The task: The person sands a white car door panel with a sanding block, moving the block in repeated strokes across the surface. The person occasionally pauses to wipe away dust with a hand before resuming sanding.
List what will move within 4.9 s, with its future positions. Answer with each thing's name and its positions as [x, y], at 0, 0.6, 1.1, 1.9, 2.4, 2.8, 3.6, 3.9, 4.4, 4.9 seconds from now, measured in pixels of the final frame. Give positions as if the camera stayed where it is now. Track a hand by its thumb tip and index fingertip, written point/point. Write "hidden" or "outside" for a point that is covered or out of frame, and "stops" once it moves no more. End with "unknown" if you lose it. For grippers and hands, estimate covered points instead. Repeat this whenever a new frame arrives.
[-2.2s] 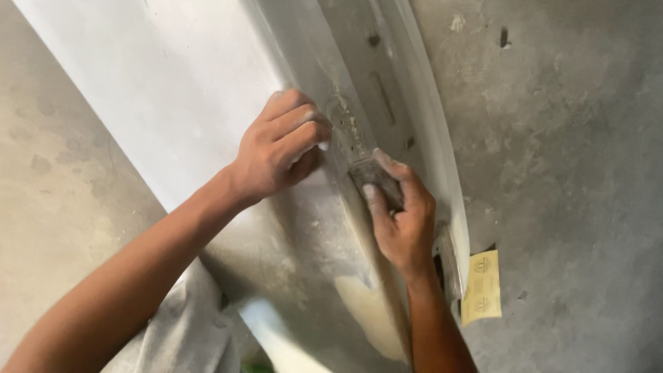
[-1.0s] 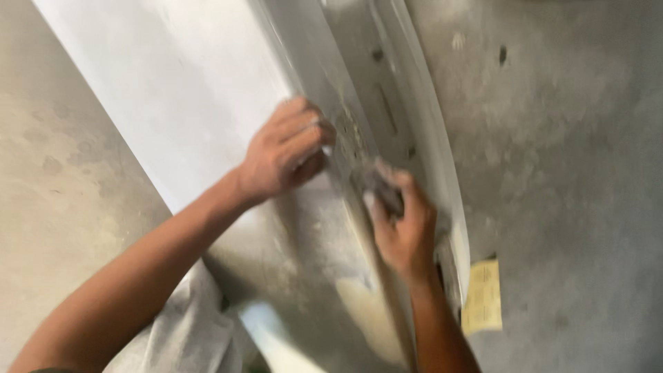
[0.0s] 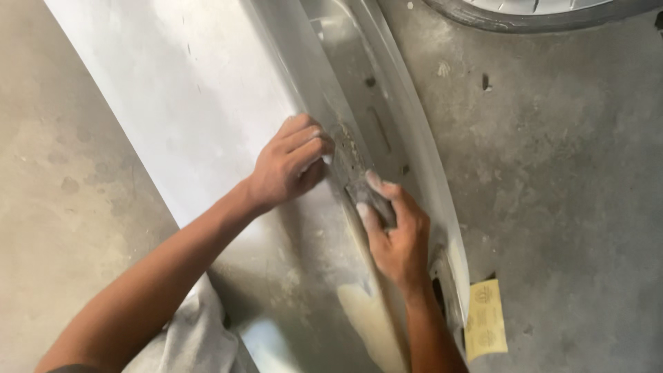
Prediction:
gray sanding block: [373, 201] [378, 196] [373, 158] [334, 124] [333, 126] [333, 127] [366, 160] [386, 237] [354, 174] [376, 219]
white car body panel: [297, 195] [299, 199] [302, 195] [309, 207] [309, 206] [310, 207] [318, 209] [313, 211] [312, 206] [308, 206]
left hand: [319, 156]/[326, 155] [323, 161]/[330, 154] [362, 158]/[358, 131] [320, 105]/[325, 92] [319, 109]/[324, 93] [317, 109]/[324, 96] [361, 147]/[362, 126] [360, 141]/[365, 114] [323, 116]/[333, 91] [316, 114]/[329, 91]
right hand: [365, 201]/[373, 179] [368, 197]/[375, 176] [372, 185]/[389, 150] [386, 270]/[351, 204] [385, 276]/[350, 198] [384, 267]/[363, 188] [385, 229]/[400, 173] [374, 219]/[385, 181] [358, 199]/[365, 158] [363, 205]/[372, 161]

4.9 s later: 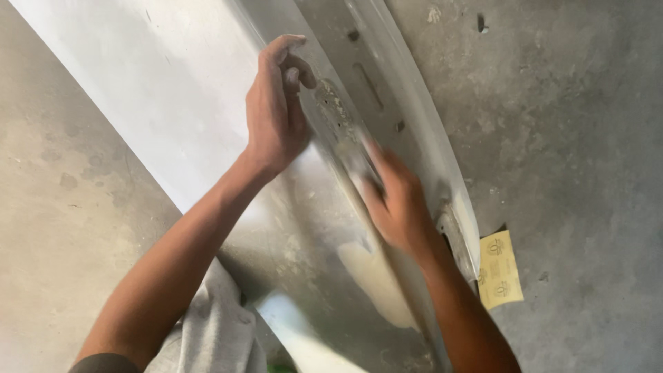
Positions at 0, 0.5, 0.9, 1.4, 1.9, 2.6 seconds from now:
gray sanding block: [366, 169] [359, 156] [329, 110] [363, 84] [283, 51] [283, 51]
white car body panel: [293, 163] [292, 162] [293, 158] [298, 159] [305, 160] [319, 179]
left hand: [288, 64]/[296, 36] [284, 77]/[295, 41] [285, 76]/[299, 46] [334, 77]/[320, 51] [260, 34]/[255, 25] [264, 26]/[257, 18]
right hand: [352, 157]/[353, 109] [345, 153]/[347, 104] [343, 147]/[347, 99] [341, 102]/[367, 47] [343, 195]/[317, 114] [380, 284]/[353, 203]

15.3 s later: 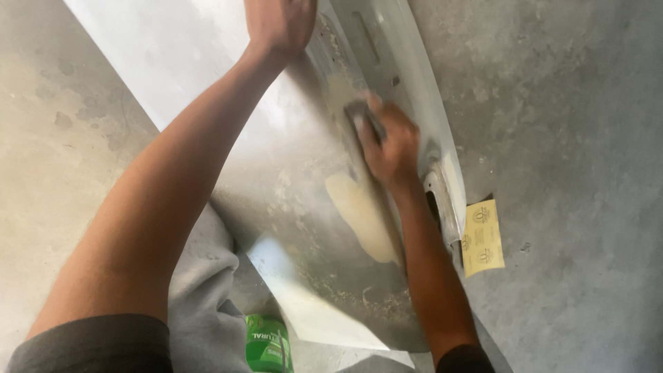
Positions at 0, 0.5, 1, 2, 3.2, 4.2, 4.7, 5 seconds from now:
gray sanding block: [365, 119] [360, 156] [359, 124] [443, 134] [497, 180] [468, 173] [474, 179] [478, 181]
white car body panel: hidden [294, 107] [295, 104] hidden [376, 170] [367, 165] [374, 172] [386, 177]
right hand: [362, 123]/[357, 111] [359, 129]/[350, 118] [353, 127]/[347, 115] [431, 132]/[443, 109] [494, 177]/[513, 157] [462, 175]/[485, 151] [471, 180]/[492, 158] [476, 182]/[497, 159]

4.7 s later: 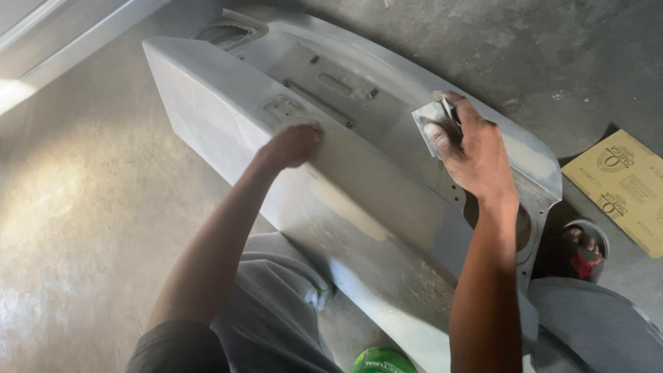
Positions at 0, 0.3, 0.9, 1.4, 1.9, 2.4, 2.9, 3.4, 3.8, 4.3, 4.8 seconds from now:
gray sanding block: [436, 124] [436, 124] [436, 121] [446, 118] [444, 120] [427, 129] [412, 132] [366, 145] [363, 146] [358, 137] [370, 136]
left hand: [307, 144]/[317, 141] [298, 137]/[307, 130] [362, 182]/[373, 179] [350, 163]/[356, 160] [344, 160]/[357, 150] [337, 160]/[355, 154] [346, 163]/[362, 156] [307, 133]/[316, 128] [309, 134]/[318, 128] [314, 133]/[321, 124] [318, 136]/[324, 126]
right hand: [429, 127]/[443, 96] [429, 126]/[443, 94] [428, 122]/[442, 89] [435, 120]/[452, 87] [435, 123]/[448, 92] [426, 133]/[435, 106] [404, 143]/[411, 124] [377, 143]/[368, 135] [367, 147]/[364, 130] [374, 137]/[370, 130] [380, 146]/[371, 129]

